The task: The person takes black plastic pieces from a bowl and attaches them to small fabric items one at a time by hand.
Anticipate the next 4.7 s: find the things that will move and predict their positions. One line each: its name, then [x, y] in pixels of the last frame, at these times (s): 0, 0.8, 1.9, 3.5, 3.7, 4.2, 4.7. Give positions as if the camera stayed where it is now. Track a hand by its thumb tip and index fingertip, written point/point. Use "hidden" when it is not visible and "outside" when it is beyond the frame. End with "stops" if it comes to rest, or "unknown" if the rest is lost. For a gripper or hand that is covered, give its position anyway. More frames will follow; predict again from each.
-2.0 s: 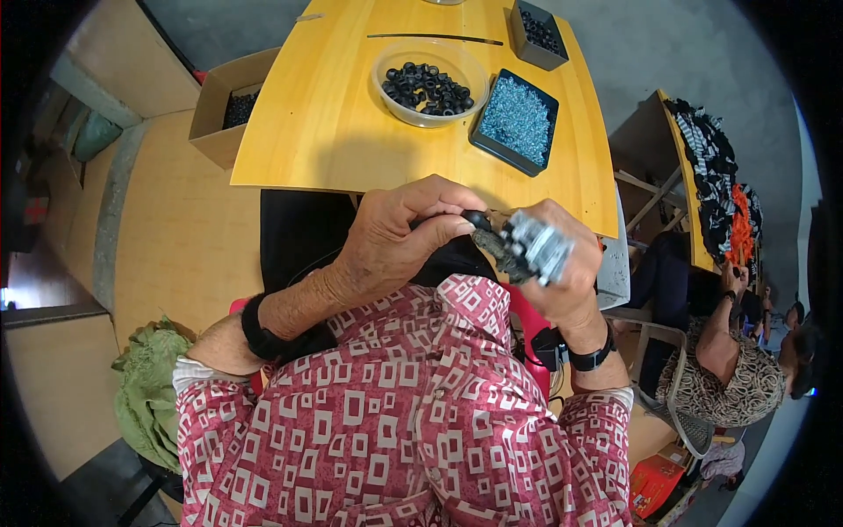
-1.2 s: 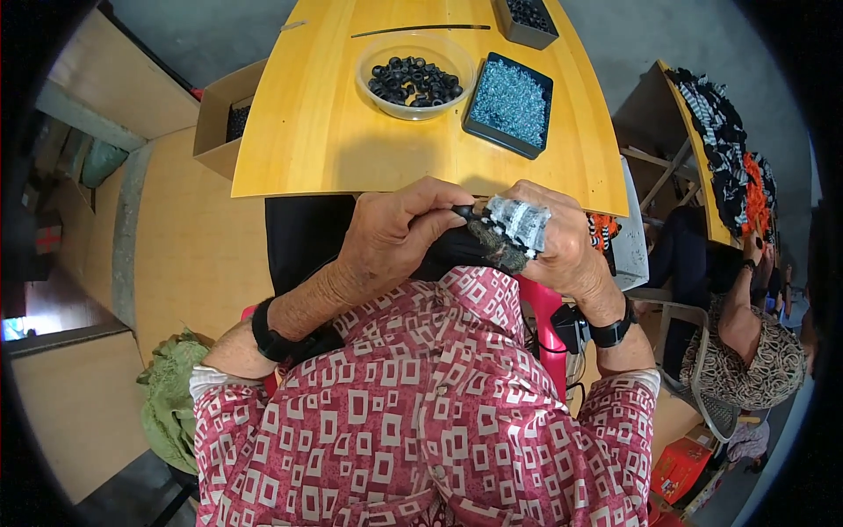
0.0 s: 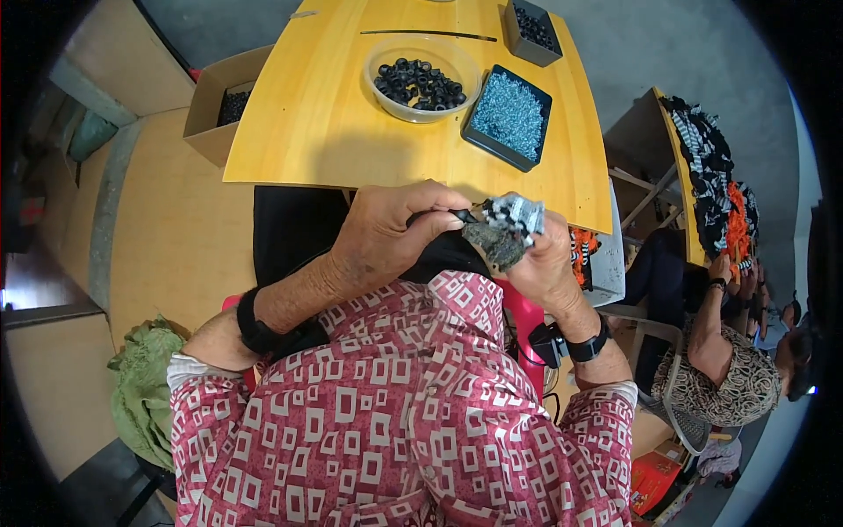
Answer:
black-and-white striped and olive fabric item: [504, 228] [506, 240] [494, 223] [520, 217] [518, 214] [509, 225] [506, 232]
small black plastic ring: [461, 216] [461, 220] [454, 207] [459, 199] [461, 200] [462, 205] [459, 213]
left hand: [452, 225]/[462, 208] [453, 226]/[460, 213] [445, 213]/[451, 204] [452, 200]/[462, 193] [452, 201]/[462, 190] [455, 211]/[466, 199] [452, 220]/[460, 208]
right hand: [481, 238]/[479, 220] [489, 244]/[485, 225] [482, 242]/[479, 214] [491, 218]/[491, 193] [486, 220]/[490, 205] [490, 230]/[490, 208] [481, 237]/[482, 217]

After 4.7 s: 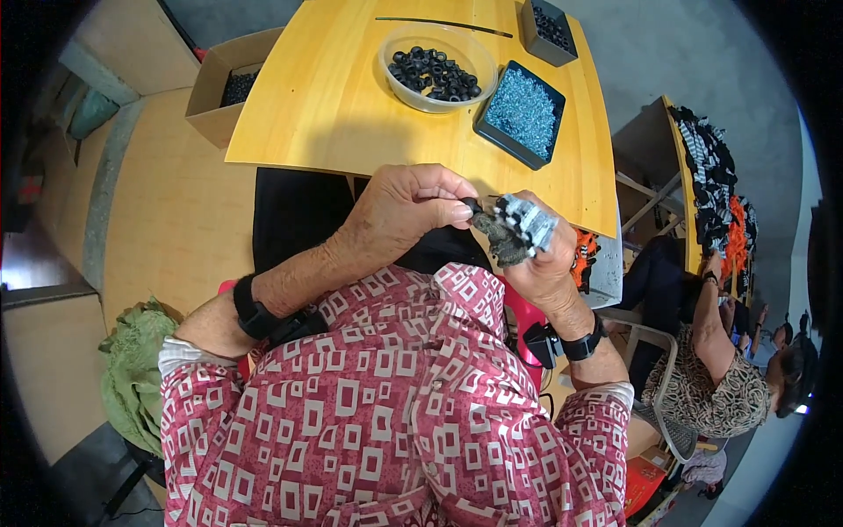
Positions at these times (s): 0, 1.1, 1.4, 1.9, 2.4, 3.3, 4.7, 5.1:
black-and-white striped and olive fabric item: [516, 228] [529, 206] [534, 215] [520, 215] [520, 228] [533, 232] [522, 236] [532, 213]
small black plastic ring: [470, 206] [476, 197] [478, 198] [472, 197] [474, 200] [482, 199] [487, 202] [494, 175]
left hand: [463, 212]/[471, 201] [463, 206]/[471, 189] [468, 209]/[478, 192] [463, 205]/[469, 193] [463, 206]/[472, 193] [470, 207]/[481, 192] [478, 210]/[487, 198] [489, 179]/[494, 167]
right hand: [491, 231]/[494, 211] [503, 216]/[506, 193] [500, 221]/[503, 199] [483, 227]/[495, 202] [485, 226]/[503, 212] [500, 237]/[510, 210] [494, 236]/[506, 217] [501, 205]/[513, 180]

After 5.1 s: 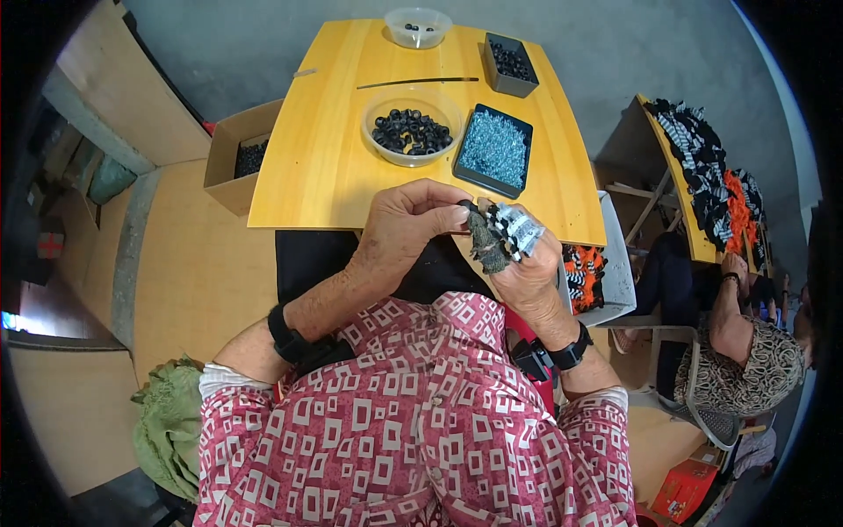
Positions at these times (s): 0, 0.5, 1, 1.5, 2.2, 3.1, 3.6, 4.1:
black-and-white striped and olive fabric item: [504, 236] [495, 225] [519, 222] [509, 228] [521, 225] [522, 234] [515, 227] [491, 229]
small black plastic ring: [468, 209] [477, 204] [491, 204] [491, 211] [493, 207] [500, 215] [495, 208] hidden
left hand: [463, 214]/[467, 203] [468, 203]/[471, 200] [480, 191]/[486, 200] [484, 210]/[487, 210] [485, 205]/[494, 207] [490, 217]/[497, 211] [488, 210]/[495, 209] [478, 214]/[485, 214]
right hand: [477, 234]/[482, 211] [480, 223]/[487, 195] [489, 222]/[506, 205] [487, 233]/[499, 208] [488, 229]/[501, 200] [495, 235]/[510, 213] [495, 231]/[506, 207] [496, 242]/[500, 228]

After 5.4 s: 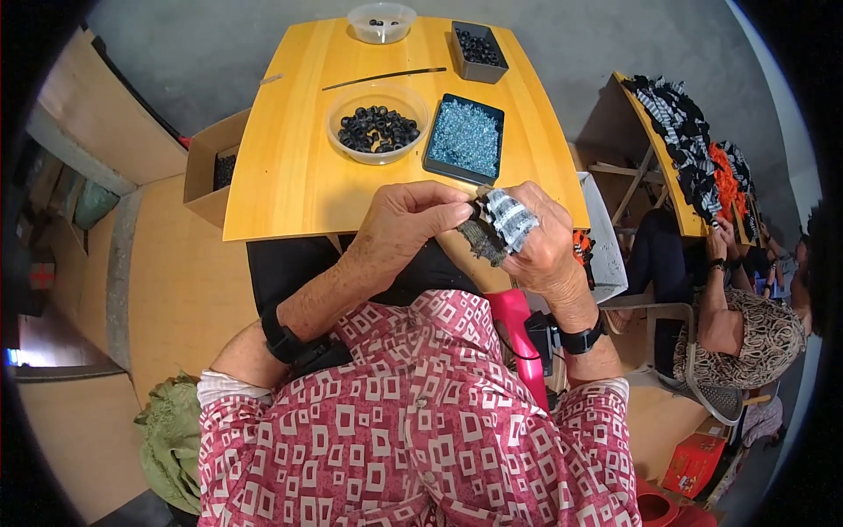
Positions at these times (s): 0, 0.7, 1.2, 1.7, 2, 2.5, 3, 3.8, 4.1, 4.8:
black-and-white striped and olive fabric item: [498, 225] [517, 226] [502, 240] [520, 236] [518, 239] [520, 237] [551, 236] [490, 230] [488, 228] [542, 221]
small black plastic ring: [474, 208] [486, 213] [482, 227] [493, 223] [491, 226] [490, 221] [519, 215] hidden hidden [512, 203]
left hand: [463, 213]/[470, 209] [466, 203]/[479, 209] [470, 224]/[480, 222] [470, 207]/[483, 211] [479, 227]/[488, 225] [477, 212]/[488, 217] [493, 206]/[503, 213] [470, 214]/[474, 214] [465, 215]/[471, 217] [469, 185]/[482, 195]
right hand: [482, 231]/[491, 207] [484, 227]/[500, 206] [488, 243]/[498, 218] [487, 236]/[508, 215] [495, 241]/[507, 215] [487, 234]/[505, 212] [516, 225]/[532, 194] [496, 242]/[506, 231] [484, 235]/[487, 207] [501, 216]/[524, 194]

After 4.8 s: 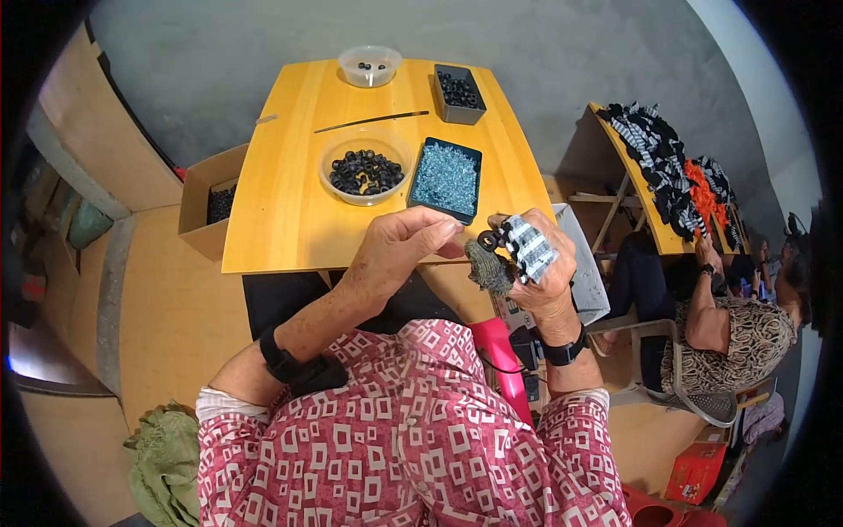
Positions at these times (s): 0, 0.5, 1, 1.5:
black-and-white striped and olive fabric item: [515, 254] [505, 255] [469, 257] [435, 265]
left hand: [448, 225]/[461, 233] [463, 213]/[476, 218] [446, 244]/[453, 248] [429, 204]/[446, 204]
right hand: [478, 252]/[497, 231] [466, 257]/[486, 233] [464, 262]/[469, 247] [440, 271]/[436, 253]

